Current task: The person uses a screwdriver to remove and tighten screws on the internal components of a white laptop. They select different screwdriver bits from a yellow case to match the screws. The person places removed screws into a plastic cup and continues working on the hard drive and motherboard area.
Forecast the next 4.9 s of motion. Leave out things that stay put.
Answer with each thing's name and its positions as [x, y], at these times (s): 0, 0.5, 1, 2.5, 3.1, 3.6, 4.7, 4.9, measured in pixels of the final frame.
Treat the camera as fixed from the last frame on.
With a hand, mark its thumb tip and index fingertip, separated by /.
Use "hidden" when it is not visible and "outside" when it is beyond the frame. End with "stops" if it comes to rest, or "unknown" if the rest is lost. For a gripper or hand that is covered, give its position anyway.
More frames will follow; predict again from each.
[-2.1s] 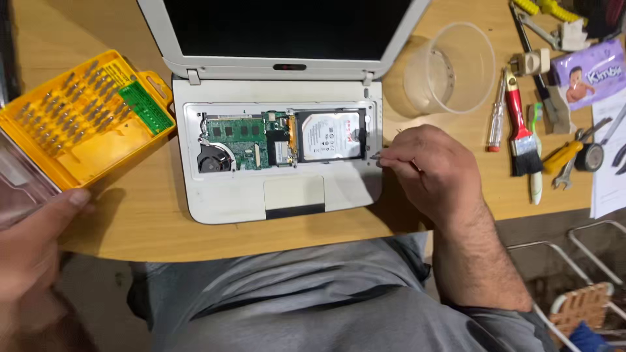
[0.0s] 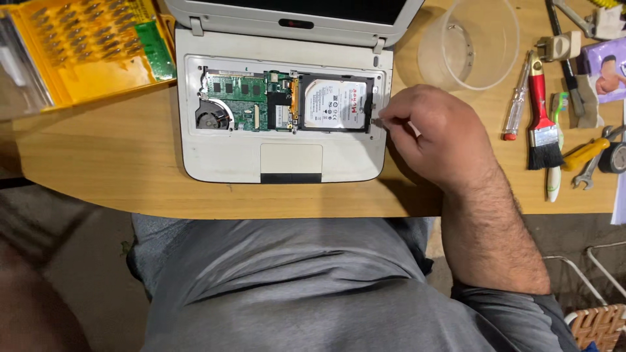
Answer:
yellow bit case with clear lid: [68, 54] [68, 54] [68, 54] [68, 54] [68, 54] [68, 54] [61, 46] [64, 31]
red and orange screwdriver: [427, 145] [427, 145] [427, 145] [427, 145] [425, 170] [337, 215] [357, 171] [358, 173]
metal screwdriver bit: [377, 121] [375, 122] [371, 123] hidden hidden hidden [364, 195] [366, 196]
metal screwdriver bit: hidden hidden hidden [414, 108] [407, 150] [312, 206] hidden hidden
right hand: [394, 123]/[384, 112] [390, 125]/[385, 115] [390, 125]/[380, 118] [471, 140]/[477, 140] [437, 197]/[430, 197] [366, 241]/[360, 242] [373, 192]/[377, 196] [378, 193]/[378, 197]

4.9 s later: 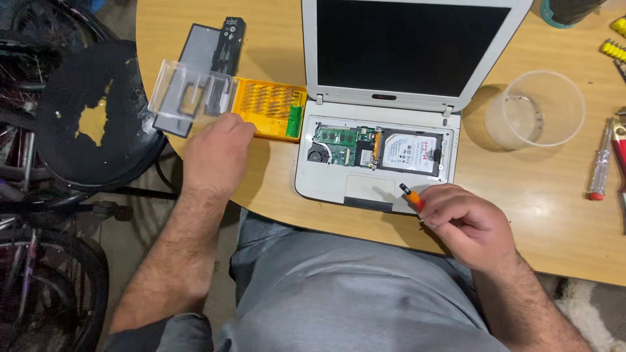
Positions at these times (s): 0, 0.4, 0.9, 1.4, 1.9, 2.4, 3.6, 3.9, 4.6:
yellow bit case with clear lid: [246, 105] [253, 86] [280, 56] [292, 62] stops
red and orange screwdriver: [416, 201] [418, 200] [422, 199] [418, 199] [426, 212] [439, 249] [431, 256] [448, 261] [469, 158]
metal screwdriver bit: [422, 222] [424, 221] [434, 218] [426, 218] [417, 230] [405, 231] [403, 244] [408, 235] [436, 160]
left hand: [238, 146]/[247, 132] [229, 115]/[235, 111] [252, 69]/[257, 56] [367, 185]/[370, 171] [412, 231]/[416, 231] [400, 225]/[406, 231] [400, 239]/[404, 245] [403, 232]/[407, 228] [382, 216]/[392, 191]
right hand: [432, 221]/[432, 224] [433, 221]/[435, 224] [440, 220]/[439, 222] [421, 223]/[436, 220] [417, 235]/[429, 241] [445, 261]/[457, 264] [439, 267]/[442, 276] [449, 277]/[461, 272] [472, 165]/[491, 145]

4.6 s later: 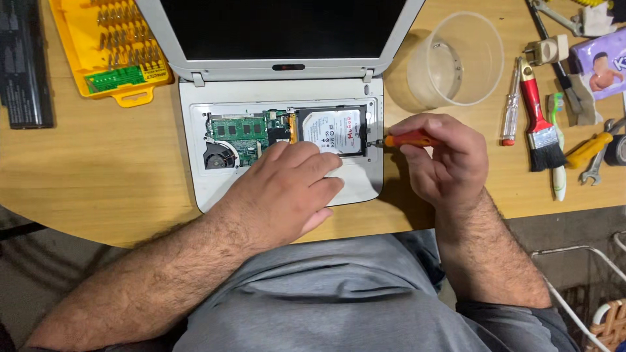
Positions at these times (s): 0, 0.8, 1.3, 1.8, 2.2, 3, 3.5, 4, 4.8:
red and orange screwdriver: [409, 140] [396, 144] [390, 144] [390, 143] [394, 135] [394, 136] [396, 136] [394, 159] [324, 147]
metal screwdriver bit: [372, 144] [369, 144] [368, 144] [367, 145] [368, 144] [368, 144] [368, 143] [342, 164] hidden
left hand: [322, 213]/[328, 186] [319, 210]/[327, 184] [320, 210]/[329, 183] [318, 210]/[326, 183] [319, 210]/[327, 182] [316, 208]/[325, 183] [316, 209]/[322, 184] [339, 209]/[340, 156] [125, 117]/[100, 85]
right hand: [410, 143]/[433, 123] [394, 150]/[408, 131] [382, 146]/[398, 132] [383, 143]/[406, 132] [384, 140]/[407, 119] [379, 140]/[410, 124] [380, 138]/[404, 124] [384, 170]/[428, 152] [308, 158]/[304, 141]

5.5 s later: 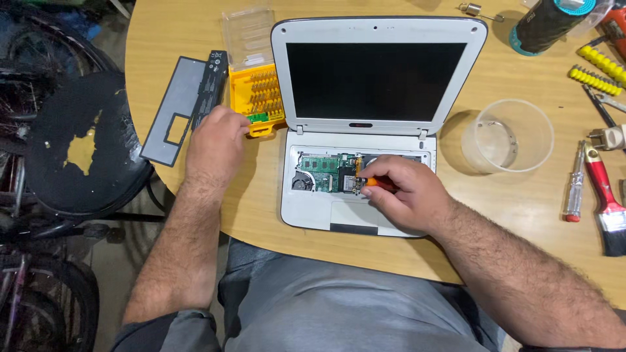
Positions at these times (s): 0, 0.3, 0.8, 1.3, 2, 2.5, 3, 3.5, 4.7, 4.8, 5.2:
yellow bit case with clear lid: [254, 82] [241, 69] [189, 119] [372, 208] [395, 199] [396, 192] stops
red and orange screwdriver: [379, 182] [382, 181] [392, 169] [493, 154] [485, 196] [412, 246] [419, 229] stops
metal screwdriver bit: hidden hidden hidden [527, 117] [491, 187] [400, 247] [406, 226] [401, 225] stops
left hand: [248, 127]/[245, 125] [233, 124]/[231, 124] [164, 203]/[178, 202] [301, 255]/[298, 257] [337, 217]/[338, 219] [338, 220]/[336, 211] [352, 201]/[361, 199] [347, 219]/[350, 204] [363, 237]/[355, 234] [363, 231]/[354, 234] [365, 235]/[354, 240]
right hand: [365, 188]/[362, 177] [368, 188]/[365, 177] [381, 175]/[384, 160] [504, 138]/[514, 134] [476, 199]/[494, 192] [412, 251]/[414, 239] [412, 229]/[418, 222] [403, 225]/[411, 218] stops

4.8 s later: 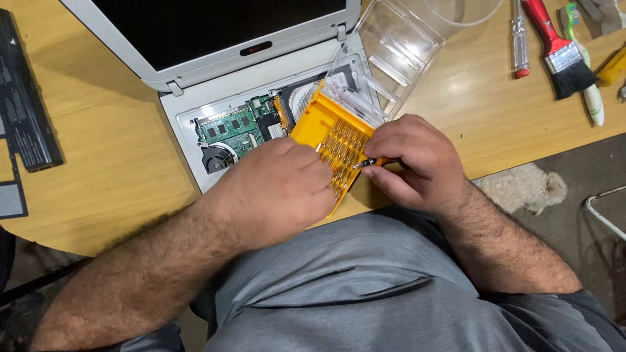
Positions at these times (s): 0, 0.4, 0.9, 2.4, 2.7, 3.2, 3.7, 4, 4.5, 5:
yellow bit case with clear lid: [342, 125] [342, 125] [342, 125] [342, 125] [342, 125] [342, 125] [342, 125] [342, 125] [342, 125] [349, 143]
red and orange screwdriver: [383, 161] [383, 161] [384, 161] [386, 160] [385, 161] [384, 160] [385, 159] [385, 159] [385, 159] [382, 181]
metal screwdriver bit: [358, 165] [357, 166] [358, 166] [360, 166] [358, 166] [357, 165] [358, 164] [358, 164] [358, 165] [365, 188]
left hand: [322, 191]/[314, 199] [326, 195]/[316, 207] [338, 195]/[317, 210] [334, 187]/[326, 189] [324, 188]/[329, 186] [325, 190]/[314, 202] [324, 196]/[320, 202] [332, 196]/[321, 205] [304, 164]/[307, 167] [300, 146]/[304, 143]
right hand: [363, 169]/[368, 155] [364, 168]/[368, 154] [365, 170]/[369, 154] [366, 167]/[371, 156] [364, 167]/[370, 155] [364, 167]/[370, 155] [366, 165]/[371, 156] [366, 166]/[371, 155] [366, 167]/[370, 155] [382, 181]/[377, 171]

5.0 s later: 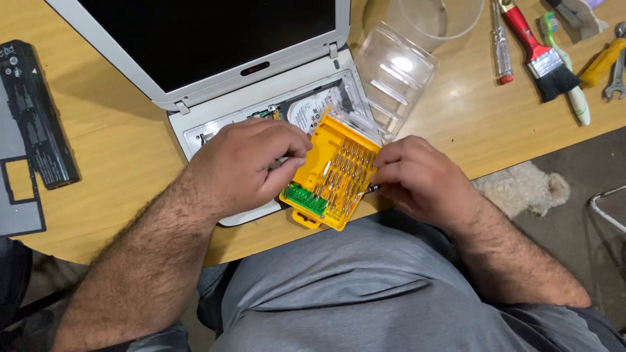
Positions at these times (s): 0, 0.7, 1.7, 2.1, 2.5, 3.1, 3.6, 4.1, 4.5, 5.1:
yellow bit case with clear lid: [344, 152] [354, 165] [486, 114] stops
red and orange screwdriver: [378, 187] [392, 185] [522, 155] [395, 162] [336, 151] [332, 156] [335, 154] [336, 155] [331, 158] [329, 160]
metal screwdriver bit: [361, 194] [375, 185] [502, 136] [365, 154] [299, 144] [297, 146] hidden hidden hidden [302, 165]
metal screwdriver bit: hidden hidden hidden [316, 164] [307, 156] [296, 146] [286, 137] [294, 145] [301, 155] [299, 155]
left hand: [298, 156]/[301, 153] [300, 162]/[302, 163] [300, 150]/[303, 153] [307, 154]/[305, 154] [290, 137]/[287, 124] [303, 150]/[300, 138] [292, 142]/[283, 132] [297, 146]/[292, 141] [303, 153]/[303, 158] [303, 168]/[299, 159]
right hand: [377, 187]/[372, 177] [394, 186]/[389, 177] [499, 145]/[519, 140] [371, 169]/[373, 147] [315, 158]/[311, 138] [310, 160]/[306, 143] [312, 155]/[309, 138] [313, 157]/[309, 144] [315, 161]/[305, 150] [322, 170]/[335, 166]

